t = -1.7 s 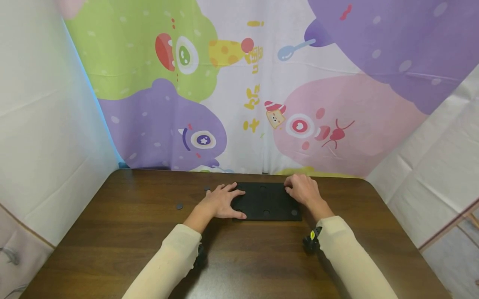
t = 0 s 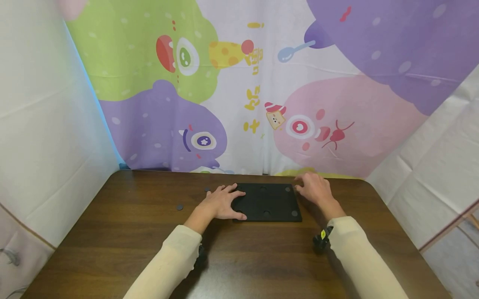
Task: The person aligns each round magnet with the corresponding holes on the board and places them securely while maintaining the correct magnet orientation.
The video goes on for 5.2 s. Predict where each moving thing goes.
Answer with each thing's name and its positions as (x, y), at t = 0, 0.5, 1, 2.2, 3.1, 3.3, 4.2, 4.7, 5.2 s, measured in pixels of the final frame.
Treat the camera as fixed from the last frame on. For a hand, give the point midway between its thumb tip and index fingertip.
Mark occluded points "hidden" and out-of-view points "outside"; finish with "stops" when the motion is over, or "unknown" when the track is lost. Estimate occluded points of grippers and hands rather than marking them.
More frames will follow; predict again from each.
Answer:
right hand: (290, 182) (295, 182) (296, 182) (297, 188) stops

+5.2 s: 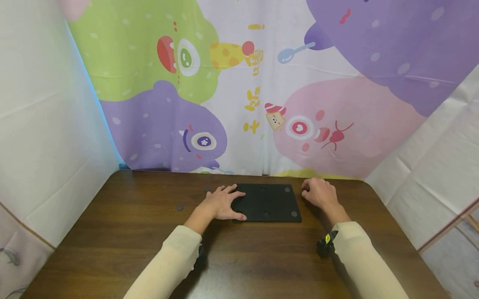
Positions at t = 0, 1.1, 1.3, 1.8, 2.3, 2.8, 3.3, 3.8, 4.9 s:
round gray magnet: (305, 190) (298, 190) (297, 189) (295, 189) (289, 189) (284, 188) (279, 188) (274, 187) (269, 185)
right hand: (298, 188) (292, 188) (291, 188) (288, 187) (283, 188) (278, 187) (274, 187) (270, 186) (264, 183)

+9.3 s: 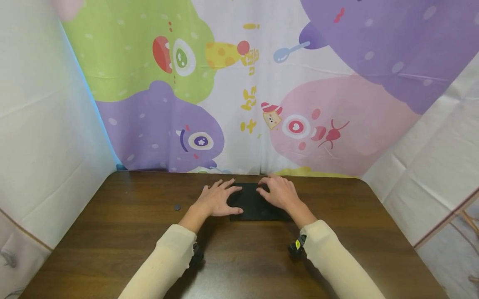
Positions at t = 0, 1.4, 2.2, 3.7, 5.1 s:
left hand: (240, 196) (225, 193) (219, 197) (211, 206) (206, 209)
right hand: (255, 186) (263, 188) (268, 190) (271, 197) (271, 200)

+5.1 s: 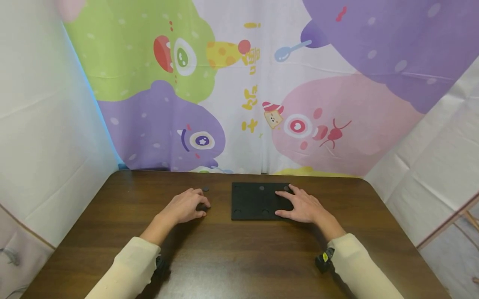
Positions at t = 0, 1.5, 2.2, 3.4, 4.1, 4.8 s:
round gray magnet: (202, 207) (202, 206) (202, 206) (204, 205) (208, 204) (216, 204)
left hand: (208, 208) (208, 209) (207, 209) (207, 206) (211, 205) (219, 205)

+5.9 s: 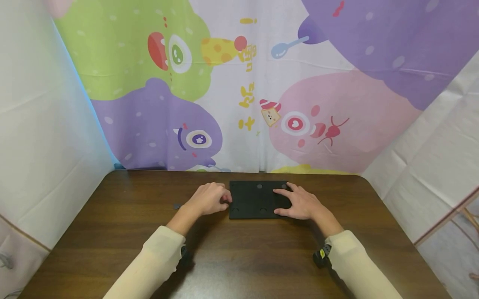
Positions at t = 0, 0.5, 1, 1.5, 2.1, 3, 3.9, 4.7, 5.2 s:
round gray magnet: (225, 201) (230, 200) (236, 201) (242, 201) (249, 202) (255, 205) (260, 208) stops
left hand: (226, 201) (232, 201) (237, 201) (244, 201) (250, 203) (256, 205) (261, 207) stops

